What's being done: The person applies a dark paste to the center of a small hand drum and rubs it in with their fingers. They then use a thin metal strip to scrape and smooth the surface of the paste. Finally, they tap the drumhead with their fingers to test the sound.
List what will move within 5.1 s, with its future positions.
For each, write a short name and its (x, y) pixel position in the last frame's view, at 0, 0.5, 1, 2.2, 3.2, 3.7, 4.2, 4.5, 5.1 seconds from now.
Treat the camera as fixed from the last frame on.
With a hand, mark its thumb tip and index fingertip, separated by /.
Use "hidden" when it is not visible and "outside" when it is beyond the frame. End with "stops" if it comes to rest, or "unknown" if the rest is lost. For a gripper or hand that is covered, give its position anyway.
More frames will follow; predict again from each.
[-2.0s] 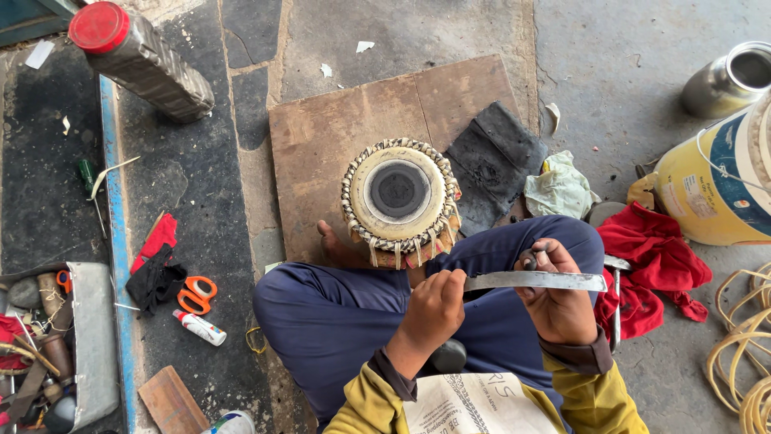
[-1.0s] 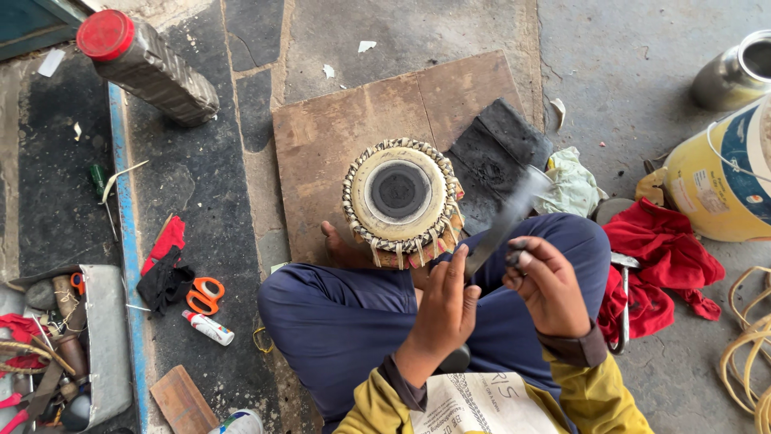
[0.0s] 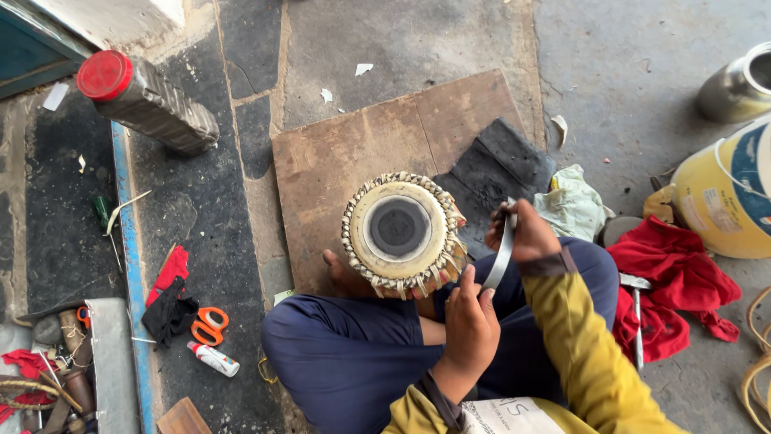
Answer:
thin metal strip: (502, 251) (494, 270) (470, 281) (455, 272) (427, 206) (424, 199) (429, 202) (460, 254) (457, 246)
small lump of dark paste: (501, 210) (496, 189) hidden hidden hidden hidden hidden hidden hidden
left hand: (491, 292)/(470, 266) (476, 311)/(464, 285) (446, 331)/(440, 305) (425, 302)/(420, 278) (382, 241)/(379, 218) (382, 239)/(379, 218) (385, 237)/(382, 217) (396, 281)/(395, 258) (390, 278)/(388, 256)
right hand: (509, 209)/(504, 208) (495, 185)/(502, 189) (520, 180)/(512, 178) (495, 257)/(487, 233) (502, 226)/(487, 210) (485, 228)/(472, 210) (493, 226)/(476, 207) (520, 294)/(502, 270) (512, 287)/(495, 259)

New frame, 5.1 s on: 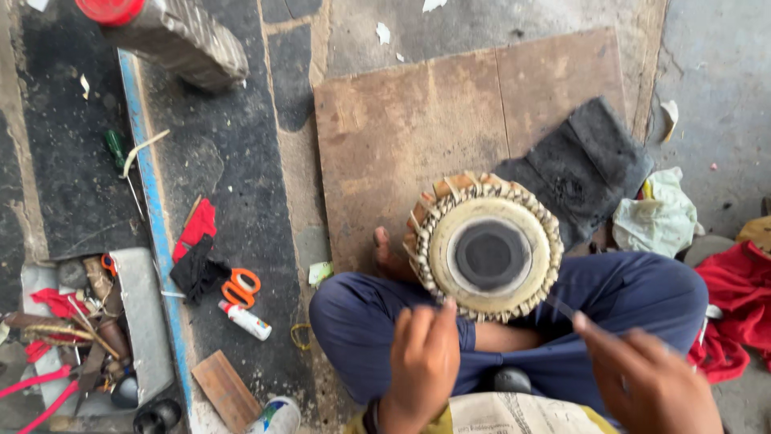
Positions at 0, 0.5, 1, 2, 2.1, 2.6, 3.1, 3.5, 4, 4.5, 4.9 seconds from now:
thin metal strip: (536, 297) (534, 298) (526, 310) (544, 301) (552, 289) (550, 285) (549, 289) (551, 290) (530, 263) (522, 249) (517, 254)
left hand: (451, 321)/(453, 299) (454, 327)/(456, 310) (459, 330)/(459, 317) (475, 313)/(478, 306) (470, 300)/(472, 290) (467, 286)/(466, 292) (466, 298)/(467, 294) (477, 303)/(480, 290) (466, 282)/(465, 277) (451, 278)/(449, 272) (448, 279)/(441, 268)
right hand: (591, 352)/(578, 318) (601, 359)/(580, 321) (602, 366)/(582, 330) (604, 375)/(594, 336) (611, 368)/(599, 328) (604, 367)/(597, 329) (608, 361)/(597, 324) (609, 366)/(600, 331) (595, 335)/(586, 300) (585, 312)/(576, 283) (588, 316)/(574, 281)

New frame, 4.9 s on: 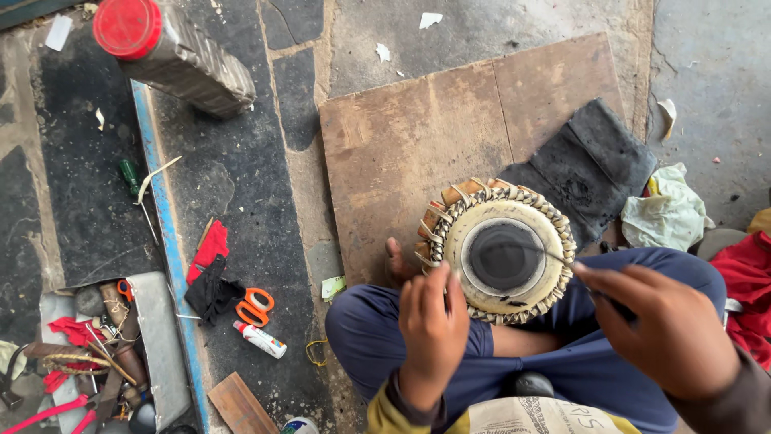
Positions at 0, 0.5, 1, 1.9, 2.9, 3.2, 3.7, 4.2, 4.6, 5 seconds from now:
thin metal strip: (520, 246) (561, 309) (583, 279) (579, 238) (557, 226) (549, 227) (552, 271) (550, 273) (555, 255) (599, 266)
left hand: (454, 276)/(446, 265) (469, 332)/(467, 323) (520, 362)/(515, 360) (510, 337)/(507, 332) (472, 264)/(480, 246) (478, 250)/(485, 238) (478, 273)/(486, 262) (476, 271)/(484, 261) (481, 262)/(490, 257) (490, 300)/(487, 294)
right hand: (597, 303)/(580, 269) (658, 348)/(651, 304) (534, 360)/(529, 352) (646, 205)/(656, 207) (633, 260)/(633, 229) (624, 275)/(612, 248) (615, 344)/(603, 305) (616, 350)/(597, 300) (620, 330)/(608, 286) (712, 313)/(761, 273)

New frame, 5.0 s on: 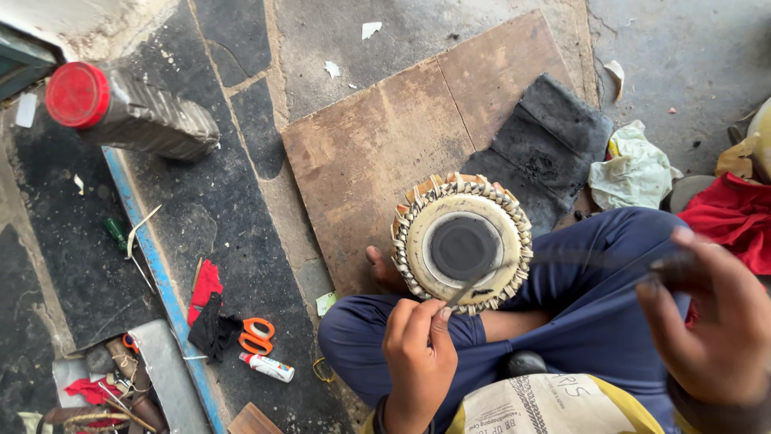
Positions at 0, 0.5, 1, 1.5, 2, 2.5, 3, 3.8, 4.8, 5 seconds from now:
thin metal strip: (536, 257) (594, 260) (465, 214) (556, 225) (570, 225) (576, 233) (431, 236) (393, 245) (344, 268) (345, 270)
left hand: (444, 308)/(440, 303) (485, 323)/(482, 321) (424, 302)/(421, 299) (494, 325)/(490, 327) (498, 323)/(495, 326) (507, 335)/(504, 334) (423, 308)/(420, 304) (397, 316)/(396, 312) (360, 338)/(361, 334) (361, 339)/(362, 336)
right hand: (649, 284)/(683, 237) (523, 292)/(519, 292) (582, 206)/(584, 183) (520, 262)/(518, 264) (534, 276)/(521, 263) (538, 266)/(539, 273) (564, 237)/(568, 219) (495, 270)/(489, 263) (458, 303)/(453, 283) (471, 296)/(464, 285)

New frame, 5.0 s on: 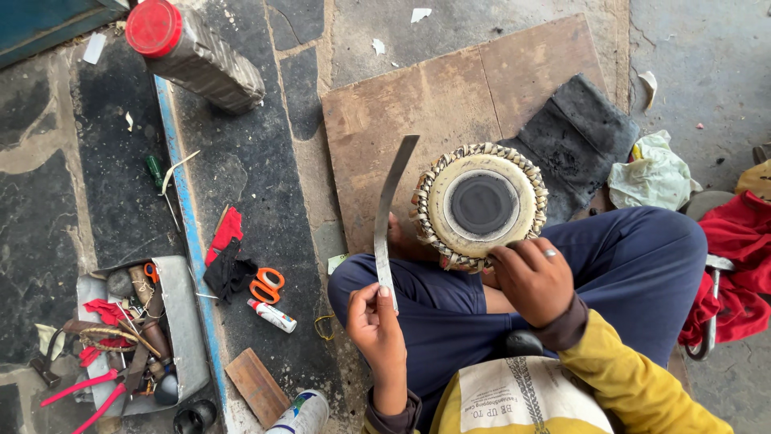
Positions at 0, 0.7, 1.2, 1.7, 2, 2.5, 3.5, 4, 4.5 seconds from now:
thin metal strip: (384, 215) (511, 226) (648, 194) (558, 169) (554, 164) (538, 146) stops
dark grey cloth: (576, 145) (576, 145) (555, 149) (555, 173) (570, 175) (588, 174) stops
left hand: (384, 290)/(385, 287) (479, 305)/(474, 299) (579, 278)/(574, 280) (570, 214)/(569, 220) (592, 228)/(579, 215) (450, 225)/(422, 195) (431, 182)/(422, 155) (433, 185)/(423, 158) (422, 221)/(415, 193)
right hand: (497, 263)/(493, 249) (586, 135)/(587, 130) (594, 131)/(606, 116) (623, 159)/(622, 140) (652, 156)/(655, 148) (570, 215)/(577, 195) (499, 212)/(511, 148) (496, 191)/(515, 146) (521, 243)/(542, 181)

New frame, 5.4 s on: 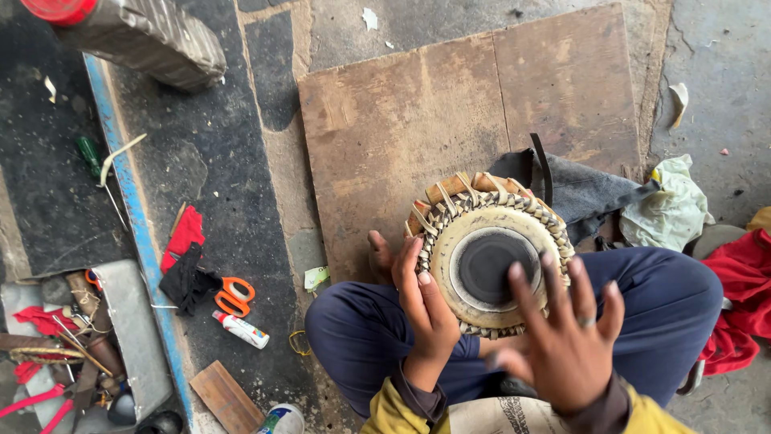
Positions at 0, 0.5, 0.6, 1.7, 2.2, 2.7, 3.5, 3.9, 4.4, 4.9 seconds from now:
right hand: (482, 353)/(510, 269) (459, 353)/(491, 271) (472, 337)/(508, 258) (478, 332)/(507, 257) (455, 386)/(497, 291) (456, 364)/(500, 264) (447, 378)/(491, 294) (440, 380)/(474, 290) (485, 385)/(504, 322) (483, 325)/(490, 289)

